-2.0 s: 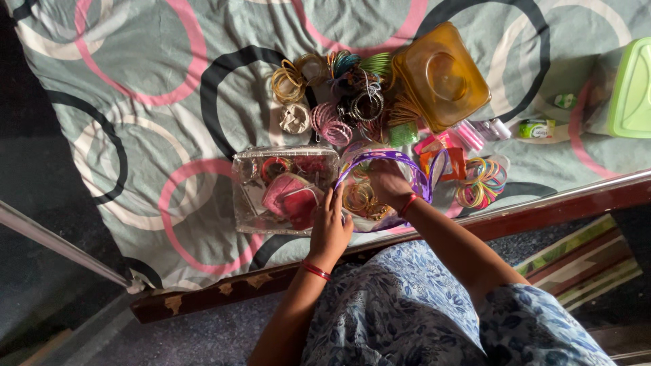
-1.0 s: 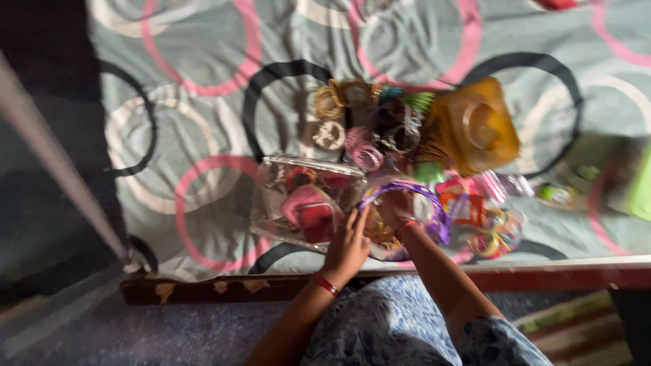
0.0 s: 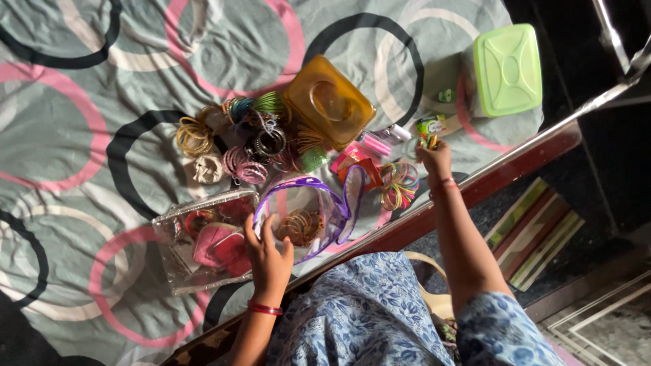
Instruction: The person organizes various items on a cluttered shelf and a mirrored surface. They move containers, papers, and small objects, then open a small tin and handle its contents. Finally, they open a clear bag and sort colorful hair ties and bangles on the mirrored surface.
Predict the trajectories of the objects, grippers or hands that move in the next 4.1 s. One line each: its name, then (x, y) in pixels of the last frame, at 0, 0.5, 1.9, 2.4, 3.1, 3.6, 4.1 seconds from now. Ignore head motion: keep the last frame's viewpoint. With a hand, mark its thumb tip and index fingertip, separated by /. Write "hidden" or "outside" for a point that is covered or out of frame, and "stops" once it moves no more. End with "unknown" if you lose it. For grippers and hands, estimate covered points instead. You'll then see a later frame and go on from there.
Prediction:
clear round bag with purple trim: (299, 216) (302, 219) (325, 205) (324, 208) (323, 214) (316, 219) (312, 211)
bunch of multicolored bangles: (429, 142) (413, 148) (427, 148) stops
bunch of gold bangles: (299, 226) (299, 226) (315, 221) (313, 215) (361, 209) (443, 128) (418, 116)
left hand: (288, 239)/(270, 216) (291, 240)/(275, 216) (305, 255)/(294, 222) (304, 252)/(288, 220) (308, 252)/(294, 223) (305, 243)/(293, 223) (315, 248)/(303, 235)
right hand: (415, 146)/(418, 141) (403, 154)/(415, 143) (305, 212)/(308, 200) (320, 231)/(314, 212) (368, 214)/(358, 182) (428, 138)/(438, 126) (412, 130)/(416, 117)

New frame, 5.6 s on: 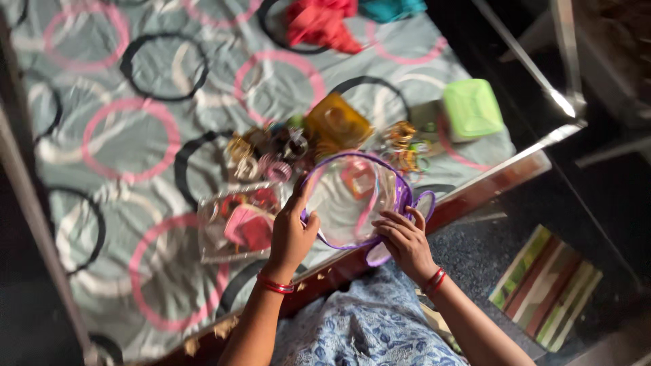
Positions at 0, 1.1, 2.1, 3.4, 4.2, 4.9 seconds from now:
clear round bag with purple trim: (352, 200) (515, 293) (508, 215) (457, 214) (434, 266) (409, 243)
left hand: (314, 210)/(310, 174) (482, 250)/(468, 244) (473, 179)/(463, 178) (406, 176)/(402, 173) (434, 248)/(427, 234) (380, 233)/(393, 222)
right hand: (383, 237)/(379, 230) (519, 338)/(531, 320) (519, 269)/(516, 255) (506, 245)/(501, 240) (456, 279)/(436, 269) (438, 268)/(429, 267)

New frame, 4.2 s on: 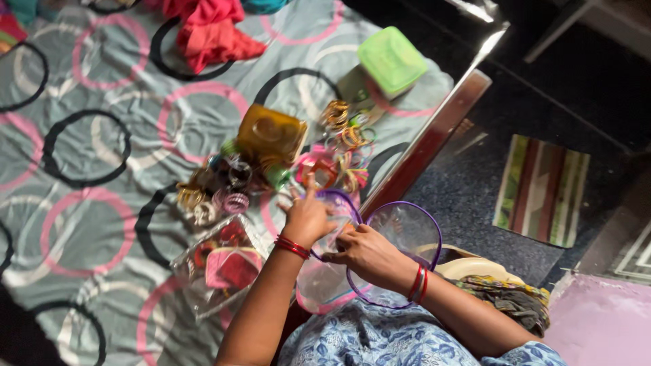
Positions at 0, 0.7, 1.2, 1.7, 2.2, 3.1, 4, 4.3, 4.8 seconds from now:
clear round bag with purple trim: (334, 249) (306, 232) (288, 206) (293, 188) (293, 178) (289, 166) (292, 147) (292, 147) (287, 136)
stack of light green bangles: (277, 175) (277, 175) (277, 175) (277, 175) (277, 175) (277, 175) (292, 113) (285, 120) (306, 154)
left hand: (337, 225)/(330, 212) (276, 234)/(286, 217) (288, 242)/(288, 238) (275, 203)/(267, 196) (288, 206)/(266, 194) (305, 192)/(266, 180) (286, 189)/(267, 186) (276, 172)/(261, 165) (284, 162)/(258, 158)
right hand: (347, 261)/(323, 258) (340, 249)/(331, 251) (331, 204)/(327, 200) (325, 174)/(327, 168) (319, 150)/(315, 134) (302, 136)/(293, 130) (299, 113)/(286, 101) (289, 109)/(286, 106) (311, 156)/(304, 146)

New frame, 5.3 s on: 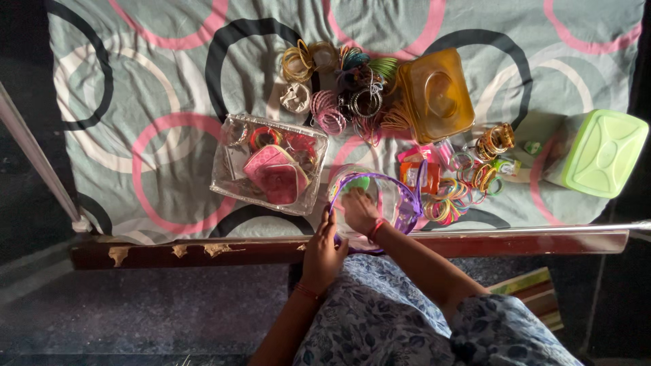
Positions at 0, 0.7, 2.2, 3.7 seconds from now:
clear round bag with purple trim: (372, 208) (378, 220) (360, 196) (360, 196)
stack of light green bangles: (355, 185) (366, 196) hidden hidden
bunch of white bangles: (295, 98) (295, 98) (317, 88) (381, 217)
left hand: (346, 241)/(330, 209) (339, 237)/(335, 210) (307, 225)/(292, 204) (355, 219)/(345, 191)
right hand: (351, 207)/(349, 197) (377, 217)/(370, 214) (344, 118)/(329, 105) (369, 229)/(363, 185)

